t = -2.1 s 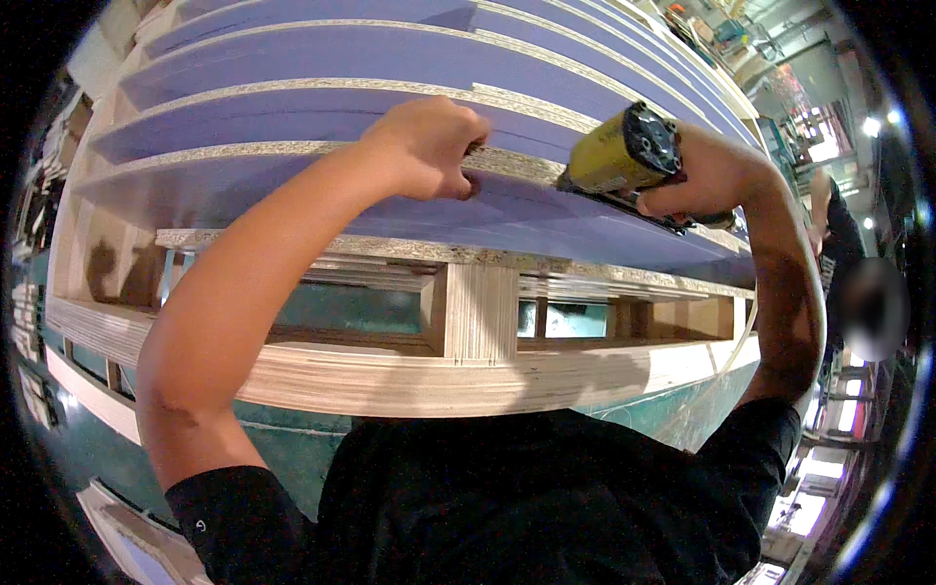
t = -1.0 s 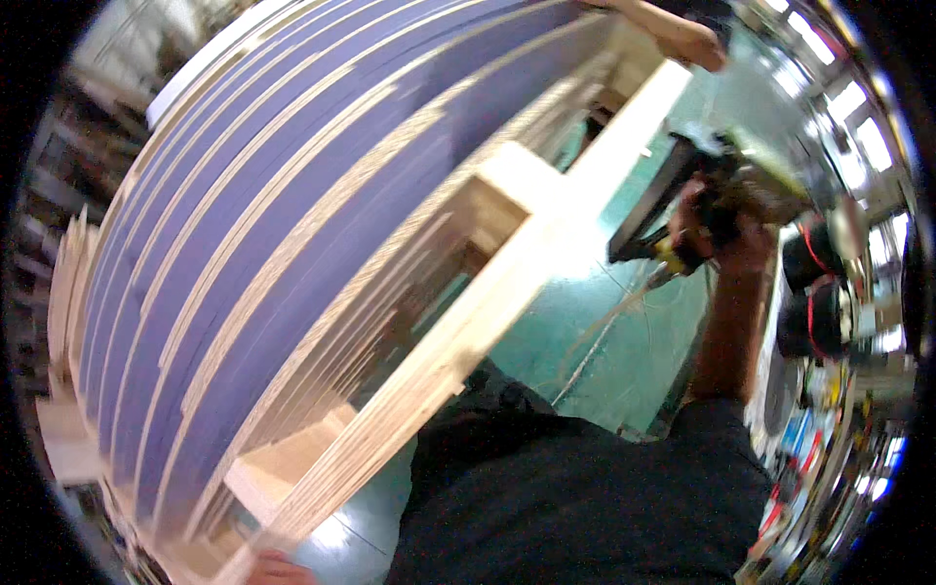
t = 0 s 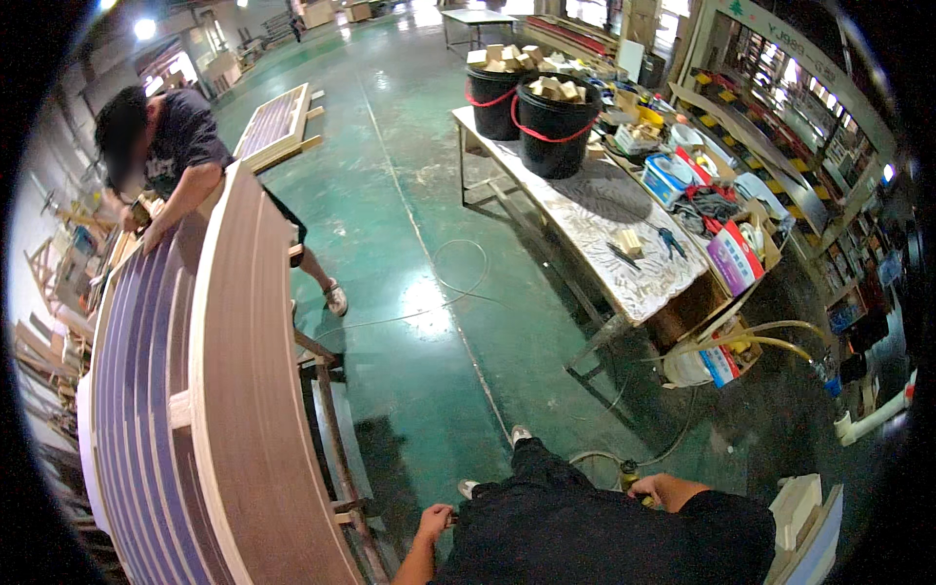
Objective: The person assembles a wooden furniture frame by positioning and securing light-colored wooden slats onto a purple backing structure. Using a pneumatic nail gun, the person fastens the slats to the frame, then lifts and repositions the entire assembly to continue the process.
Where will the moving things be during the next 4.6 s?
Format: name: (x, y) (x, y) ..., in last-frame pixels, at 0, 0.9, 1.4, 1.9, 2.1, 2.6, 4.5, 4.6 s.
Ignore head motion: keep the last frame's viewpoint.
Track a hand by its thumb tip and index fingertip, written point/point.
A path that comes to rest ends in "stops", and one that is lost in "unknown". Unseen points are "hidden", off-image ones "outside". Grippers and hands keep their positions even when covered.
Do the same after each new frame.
yellow and black pneumatic nail gun: (632, 481) (639, 389) (764, 283) (766, 252) (758, 256) (710, 276) (741, 271) (737, 283)
left hand: (451, 505)/(453, 507) (504, 380)/(506, 386) (515, 310)/(518, 319) (531, 293)/(533, 302) (564, 288)/(562, 293) (601, 283)/(597, 286) (646, 238)/(653, 244) (637, 253)/(636, 258)
right hand: (627, 505)/(627, 505) (629, 397)/(632, 404) (735, 280)/(745, 275) (748, 257)/(754, 255) (752, 256)/(748, 258) (705, 277)/(710, 280) (751, 270)/(741, 266) (752, 284)/(744, 277)

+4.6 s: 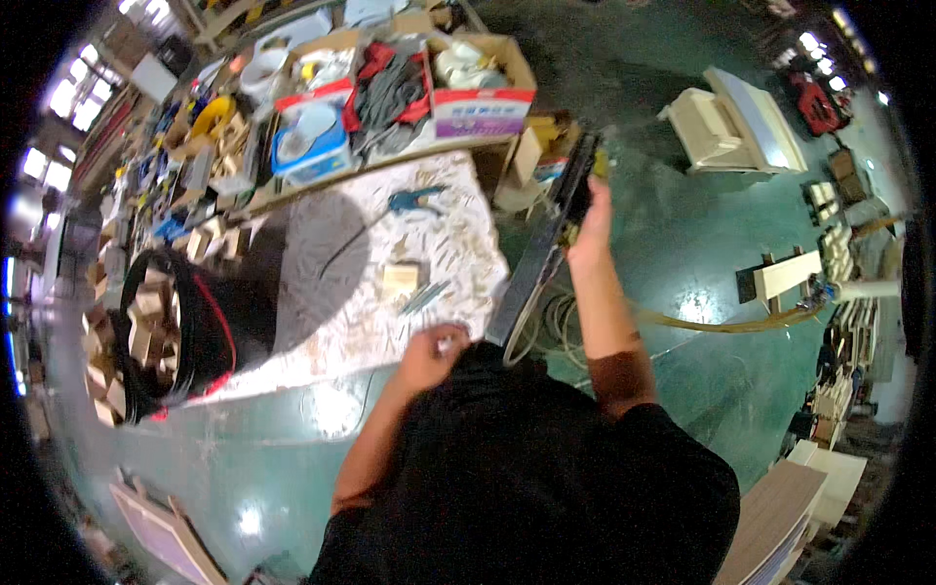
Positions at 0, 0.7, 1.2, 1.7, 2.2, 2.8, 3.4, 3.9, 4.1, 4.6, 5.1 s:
yellow and black pneumatic nail gun: (573, 197) (622, 231) (614, 233) (586, 246) (566, 236) (557, 232) (545, 237) (541, 237) (542, 232) (548, 206) (541, 230)
strip of metal nails: (421, 295) (421, 295) (413, 300) (464, 243) (577, 222) (581, 221) hidden hidden hidden hidden hidden
left hand: (465, 341)/(465, 336) (404, 319)/(396, 306) (400, 319)/(394, 315) (436, 285)/(435, 283) (536, 261)/(532, 254) (547, 265)/(547, 254) (570, 299)/(562, 255) (592, 327)/(575, 287) (598, 332)/(569, 285) (568, 338)/(539, 282) (580, 422)/(557, 313)
right hand: (592, 177)/(570, 176) (640, 240)/(621, 226) (628, 242)/(606, 223) (604, 242)/(571, 233) (583, 234)/(555, 225) (574, 232)/(542, 222) (560, 221)/(532, 221) (557, 215)/(538, 219) (575, 218)/(546, 226) (563, 204)/(545, 220) (545, 257)/(536, 238)

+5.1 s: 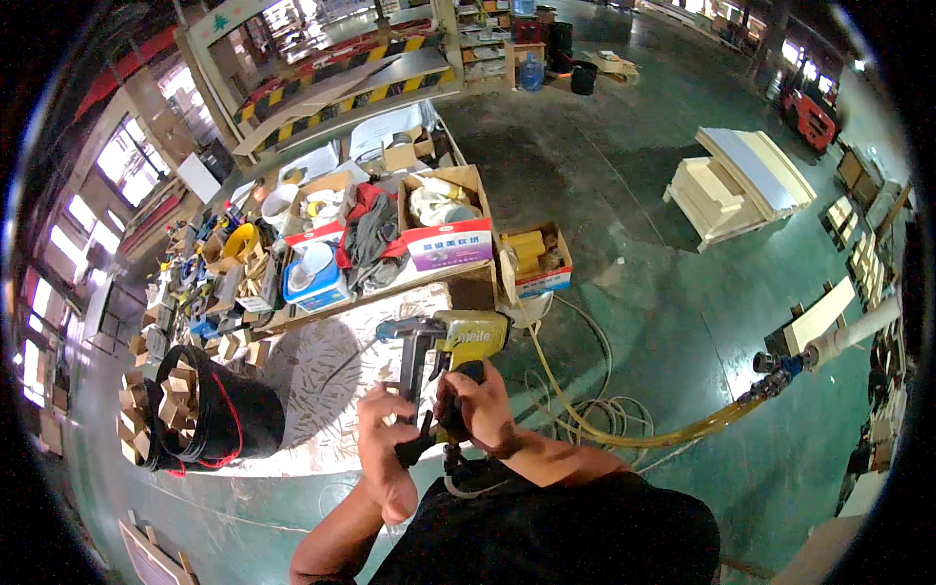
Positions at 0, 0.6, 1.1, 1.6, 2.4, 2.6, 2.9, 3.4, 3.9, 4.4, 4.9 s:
yellow and black pneumatic nail gun: (446, 358) (561, 515) outside hidden hidden hidden hidden hidden hidden hidden hidden
left hand: (401, 511)/(411, 428) (476, 474)/(472, 476) (641, 556)/(632, 554) unknown
right hand: (447, 382)/(445, 365) (547, 534)/(566, 520) outside unknown

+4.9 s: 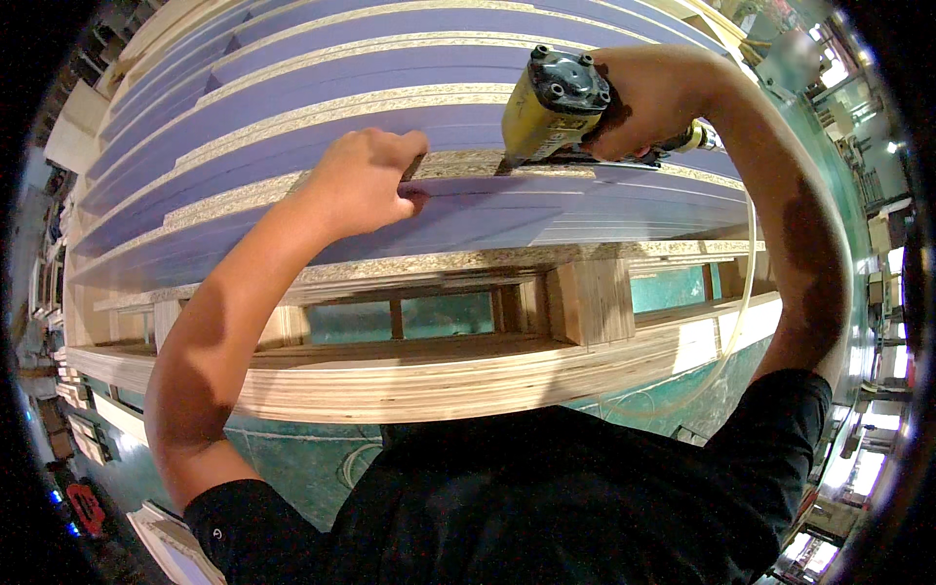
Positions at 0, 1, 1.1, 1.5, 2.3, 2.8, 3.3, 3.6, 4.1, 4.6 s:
yellow and black pneumatic nail gun: (567, 113) (222, 65) (195, 90) (183, 114) (244, 81) (561, 57) (578, 60) (543, 12) (243, 34) (224, 51)
left hand: (414, 196)/(415, 161) (202, 182)/(207, 150) (210, 180)/(211, 152) (214, 179)/(220, 144) (205, 184)/(207, 148) (405, 137)/(401, 99) (407, 134)/(396, 105) (400, 134)/(394, 93) (232, 118)/(235, 95) (240, 108)/(234, 92)
right hand: (607, 162)/(580, 133) (230, 89)/(245, 70) (210, 107)/(218, 96) (192, 132)/(201, 123) (257, 104)/(261, 94) (588, 92)/(573, 72) (602, 98)/(583, 80) (570, 45)/(561, 31) (256, 48)/(260, 40) (235, 65)/(236, 60)

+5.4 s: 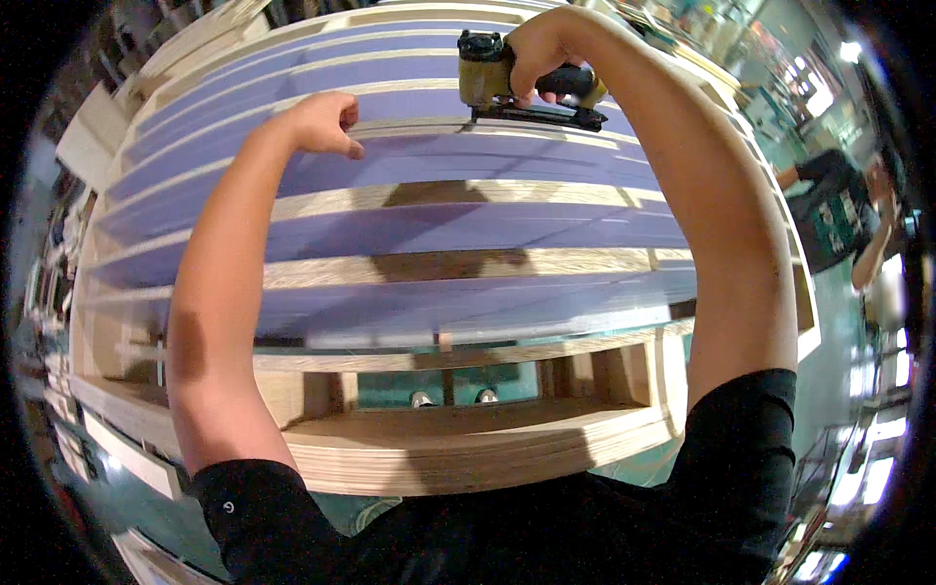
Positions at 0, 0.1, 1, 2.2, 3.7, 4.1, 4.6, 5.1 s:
yellow and black pneumatic nail gun: (507, 80) (550, 87) (565, 93) (584, 101) (383, 68) (274, 110) (288, 109) (295, 75)
left hand: (356, 154)/(350, 122) (402, 152)/(396, 120) (437, 156)/(451, 127) (448, 153)/(449, 131) (280, 178)/(279, 149) (282, 179)/(281, 150) (283, 178)/(282, 155) (279, 135)/(278, 112)
right hand: (523, 105)/(516, 95) (562, 113)/(555, 103) (580, 123)/(568, 111) (600, 129)/(590, 118) (397, 93)/(405, 83) (283, 127)/(290, 124) (299, 125)/(308, 121) (302, 88)/(311, 84)

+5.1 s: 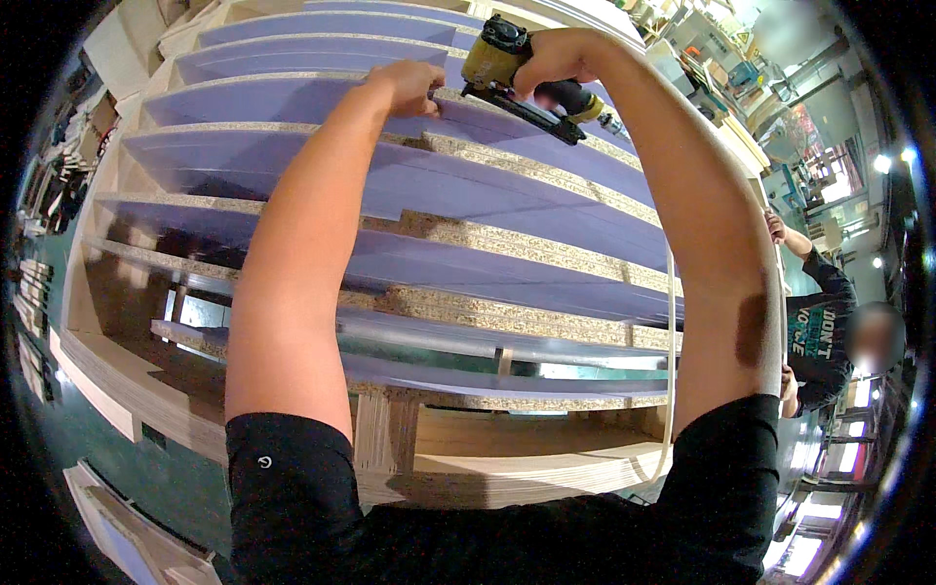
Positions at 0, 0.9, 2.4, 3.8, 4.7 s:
yellow and black pneumatic nail gun: (512, 73) (764, 529) hidden hidden hidden
left hand: (432, 112)/(433, 84) (424, 110)/(431, 90) (343, 520)/(340, 513) (125, 326)/(127, 329) (181, 50)/(199, 24)
right hand: (521, 94)/(523, 92) (746, 536)/(762, 521) (503, 570)/(504, 570) (53, 322)/(57, 285) (78, 269)/(71, 291)

